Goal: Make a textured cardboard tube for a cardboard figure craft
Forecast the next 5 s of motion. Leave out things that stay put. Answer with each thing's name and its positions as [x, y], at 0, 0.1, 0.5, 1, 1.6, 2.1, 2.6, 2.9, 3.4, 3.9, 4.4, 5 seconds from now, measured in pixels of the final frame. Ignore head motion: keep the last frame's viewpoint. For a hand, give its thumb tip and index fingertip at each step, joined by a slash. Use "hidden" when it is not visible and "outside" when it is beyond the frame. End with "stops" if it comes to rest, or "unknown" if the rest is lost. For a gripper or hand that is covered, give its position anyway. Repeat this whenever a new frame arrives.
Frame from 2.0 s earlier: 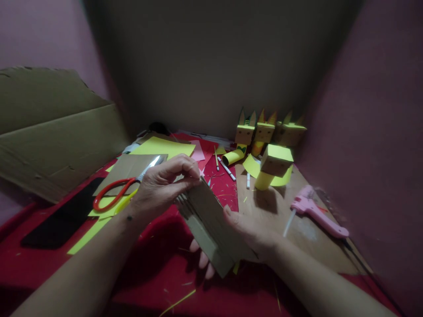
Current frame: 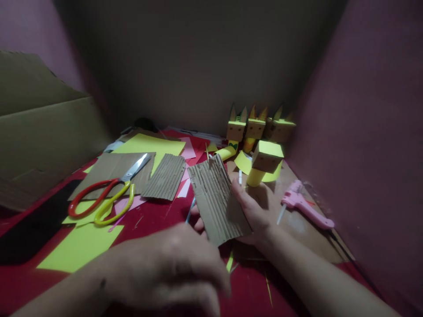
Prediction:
rectangular corrugated cardboard piece: [218, 199] [216, 202] [208, 218] [216, 205] [212, 213] [216, 196] [213, 211] [205, 212] [207, 202] [205, 190] [201, 177] [200, 180]
left hand: [216, 291]/[223, 307] [204, 217]/[208, 222] [188, 176]/[192, 175] [211, 216]/[214, 225] [192, 180]/[195, 177] [218, 237]/[221, 249] [200, 180]/[198, 175] [202, 182]/[199, 178] [204, 186]/[198, 191] [200, 182]/[187, 196] [203, 183]/[197, 191] [190, 172]/[185, 191]

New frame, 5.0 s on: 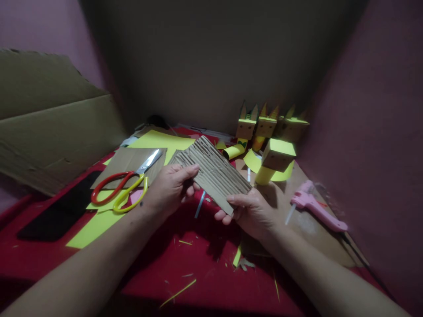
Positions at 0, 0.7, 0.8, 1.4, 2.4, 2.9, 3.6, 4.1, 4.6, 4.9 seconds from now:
rectangular corrugated cardboard piece: [211, 174] [215, 173] [216, 170] [237, 180] [228, 190] [226, 193] stops
left hand: [202, 167]/[197, 184] [208, 175]/[204, 177] [209, 175]/[206, 177] [216, 185]/[216, 179] [221, 202]/[218, 210] [223, 203]/[216, 214] [222, 204]/[221, 214] [222, 202]/[220, 214] [221, 204]/[223, 213] [219, 205]/[222, 212]
right hand: [227, 200]/[218, 192] [236, 187]/[229, 185] [242, 182]/[229, 176] [236, 197]/[248, 156] [239, 186]/[224, 182] [238, 186]/[221, 184] [232, 190]/[228, 178] [232, 190]/[223, 183] [230, 190]/[227, 182] [229, 191]/[227, 180]

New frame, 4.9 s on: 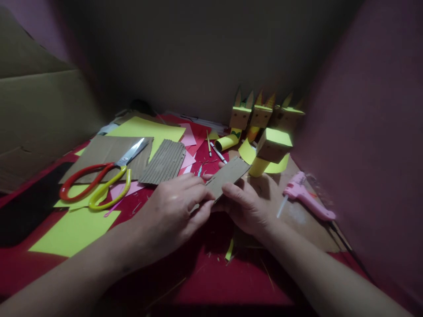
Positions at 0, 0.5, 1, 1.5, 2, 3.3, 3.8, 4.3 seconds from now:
rectangular corrugated cardboard piece: [217, 186] [218, 185] [217, 185] [219, 186] [223, 186] [222, 188] [221, 190] [213, 211]
left hand: [211, 199]/[214, 207] [212, 198]/[213, 208] [212, 200]/[213, 209] [213, 201]/[211, 212] [213, 198]/[209, 209] [214, 209]/[225, 213] [215, 201]/[217, 210] [206, 183]/[208, 193]
right hand: [222, 185]/[219, 173] [222, 187]/[220, 175] [221, 188]/[219, 170] [223, 194]/[218, 178] [230, 202]/[220, 160] [231, 196]/[212, 166] [223, 208]/[214, 174] [216, 234]/[210, 192]

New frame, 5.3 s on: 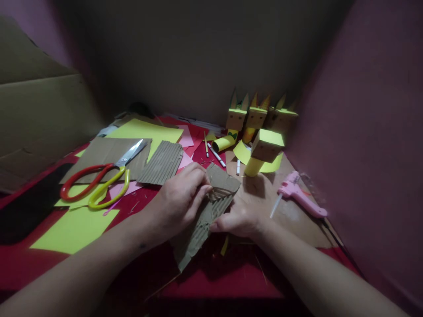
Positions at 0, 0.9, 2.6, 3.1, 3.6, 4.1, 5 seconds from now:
rectangular corrugated cardboard piece: [206, 214] [198, 229] [201, 234] [201, 232] [195, 223] [197, 226] [203, 225]
left hand: [209, 185]/[209, 194] [178, 154]/[181, 164] [216, 179]/[216, 185] [221, 191]/[222, 189] [196, 163]/[195, 169] [205, 180]/[204, 182] [203, 178]/[207, 177]

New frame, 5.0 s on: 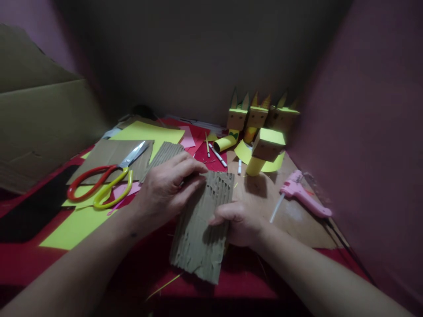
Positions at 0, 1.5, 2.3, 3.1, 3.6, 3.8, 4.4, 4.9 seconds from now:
rectangular corrugated cardboard piece: [204, 225] [221, 196] [222, 194] [222, 202] [222, 198] [222, 194] [218, 203] [224, 195]
left hand: [203, 177]/[207, 176] [223, 206]/[220, 213] [224, 207]/[223, 213] [221, 203]/[224, 202] [222, 207]/[221, 212] [223, 209]/[220, 218] [201, 180]/[200, 186] [206, 192]/[215, 193]
right hand: [212, 220]/[201, 208] [233, 168]/[199, 181] [233, 170]/[203, 190] [237, 165]/[214, 173] [236, 169]/[209, 175] [235, 170]/[204, 178] [236, 168]/[208, 175] [240, 164]/[213, 168]

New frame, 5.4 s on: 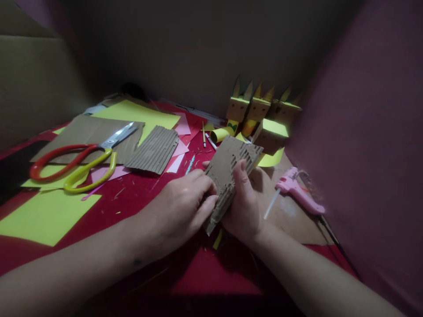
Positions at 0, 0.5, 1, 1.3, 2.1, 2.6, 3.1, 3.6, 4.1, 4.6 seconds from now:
rectangular corrugated cardboard piece: [225, 180] [226, 175] [223, 182] [221, 180] [201, 181] [198, 188] [206, 180] [211, 172] [210, 173] [202, 183]
left hand: [214, 195]/[214, 202] [213, 202]/[214, 211] [209, 179]/[200, 185] [204, 291]/[224, 284] [206, 169]/[209, 164] [200, 157]/[193, 163] [191, 183]/[209, 171] [196, 177]/[215, 159] [199, 165]/[206, 172] [193, 167]/[185, 184]
right hand: [239, 157]/[211, 158] [236, 168]/[208, 162] [237, 155]/[215, 157] [224, 165]/[212, 154] [201, 183]/[197, 162] [197, 187]/[195, 170] [206, 174]/[205, 164] [212, 169]/[213, 151] [211, 170]/[212, 150] [211, 170]/[230, 144]

